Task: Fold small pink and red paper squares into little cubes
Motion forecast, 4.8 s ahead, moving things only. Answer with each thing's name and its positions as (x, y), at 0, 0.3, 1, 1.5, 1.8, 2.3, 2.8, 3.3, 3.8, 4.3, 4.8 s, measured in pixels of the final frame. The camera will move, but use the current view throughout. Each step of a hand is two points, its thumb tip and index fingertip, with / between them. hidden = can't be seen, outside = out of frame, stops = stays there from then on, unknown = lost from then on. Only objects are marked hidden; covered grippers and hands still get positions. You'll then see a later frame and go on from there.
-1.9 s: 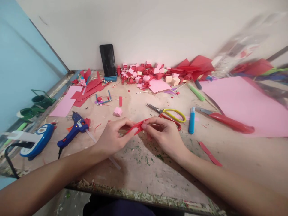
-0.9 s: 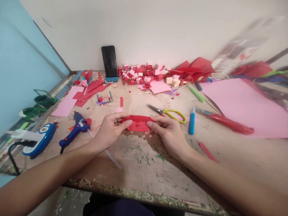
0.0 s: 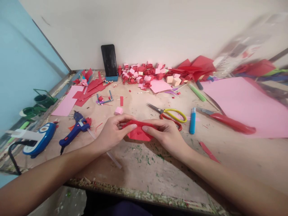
left hand: (137, 126)/(138, 122) (136, 125)/(138, 126) (136, 123)/(136, 127) (135, 122)/(134, 128) (139, 128)/(139, 132) (134, 123)/(132, 126) (135, 124)/(133, 128) (137, 125)/(136, 129) (129, 114)/(128, 118) (138, 130)/(138, 134) (134, 125)/(136, 127)
right hand: (141, 126)/(137, 124) (142, 126)/(137, 123) (141, 127)/(137, 127) (141, 127)/(140, 133) (140, 129)/(138, 136) (141, 123)/(141, 133) (140, 128)/(140, 135) (139, 130)/(141, 140) (142, 124)/(148, 137) (139, 132)/(135, 117) (141, 128)/(137, 123)

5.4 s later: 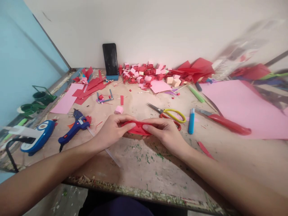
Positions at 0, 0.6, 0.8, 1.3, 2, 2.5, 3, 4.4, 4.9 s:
red folded paper: (139, 128) (138, 127) (137, 128) (138, 128) (137, 136) (138, 137) (138, 133) (137, 127) (138, 125)
left hand: (135, 124)/(139, 123) (137, 125)/(139, 123) (136, 127)/(139, 121) (135, 122)/(135, 127) (137, 128)/(138, 133) (137, 130)/(138, 134) (135, 125)/(136, 130) (141, 134)/(136, 110) (141, 135)/(138, 106)
right hand: (142, 126)/(137, 124) (140, 125)/(135, 122) (140, 126)/(137, 126) (141, 123)/(140, 129) (140, 129)/(139, 133) (140, 130)/(139, 135) (141, 125)/(140, 131) stops

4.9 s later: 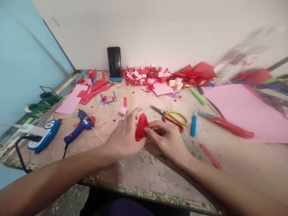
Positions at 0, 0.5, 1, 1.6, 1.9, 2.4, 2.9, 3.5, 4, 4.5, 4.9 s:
red folded paper: (141, 127) (142, 125) (143, 125) (144, 128) (144, 127) (144, 129) (142, 130) (144, 132) (145, 128) (143, 133) (146, 137)
left hand: (144, 136)/(141, 108) (139, 131)/(140, 110) (139, 124)/(141, 120) (139, 124)/(140, 123) (141, 125)/(138, 125) (140, 126)/(141, 123) (139, 125)/(141, 123) (141, 128)/(141, 125) (141, 127)/(142, 127) (142, 128)/(139, 124) (143, 128)/(143, 126)
right hand: (145, 128)/(143, 131) (145, 128)/(144, 131) (146, 125)/(144, 127) (147, 125)/(144, 128) (147, 124)/(144, 129) (147, 126)/(141, 124) (145, 128)/(139, 125) (146, 127)/(141, 125) (147, 125)/(142, 126) (143, 129)/(140, 130) (143, 128)/(143, 129)

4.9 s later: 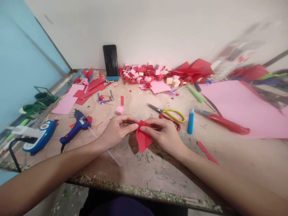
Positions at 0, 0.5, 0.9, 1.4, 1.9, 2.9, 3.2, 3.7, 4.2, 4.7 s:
red folded paper: (143, 135) (146, 135) (146, 135) (145, 134) (137, 129) (140, 130) (141, 131) (142, 130) (145, 133) (140, 132)
left hand: (139, 126)/(140, 124) (140, 128)/(142, 127) (141, 127)/(143, 129) (140, 127)/(142, 127) (134, 122)/(137, 124) (138, 122)/(140, 124) (138, 126)/(141, 124) (139, 126)/(140, 124) (140, 129)/(142, 128) (136, 125)/(138, 127)

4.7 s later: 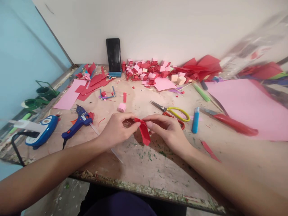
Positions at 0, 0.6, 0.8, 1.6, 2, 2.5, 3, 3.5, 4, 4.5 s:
left hand: (139, 123)/(142, 125) (141, 125)/(142, 127) (140, 123)/(141, 128) (135, 125)/(132, 129) (138, 126)/(137, 130) (139, 127)/(140, 129) (139, 125)/(138, 129) (140, 125)/(139, 129) (139, 127)/(140, 130) (140, 128)/(141, 132)
right hand: (146, 122)/(142, 121) (143, 124)/(142, 124) (143, 124)/(142, 124) (143, 126)/(136, 126) (142, 126)/(140, 129) (144, 126)/(140, 132) (142, 125)/(139, 132) (141, 128)/(140, 136) (144, 130)/(144, 138) (147, 131)/(149, 140)

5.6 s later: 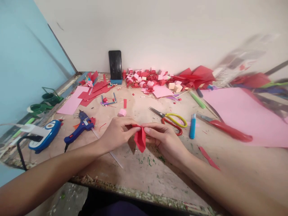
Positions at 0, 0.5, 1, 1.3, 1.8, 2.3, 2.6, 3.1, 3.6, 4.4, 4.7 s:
red folded paper: (140, 137) (141, 138) (140, 136) (138, 139) (138, 141) (140, 139) (144, 136) (145, 128) (145, 123) (142, 122) (142, 123)
right hand: (144, 127)/(141, 125) (143, 127)/(142, 126) (144, 126)/(144, 125) (142, 129)/(139, 126) (141, 132)/(142, 130) (142, 129)/(142, 127) (144, 128)/(143, 127) (139, 134)/(145, 123) (143, 127)/(142, 125) stops

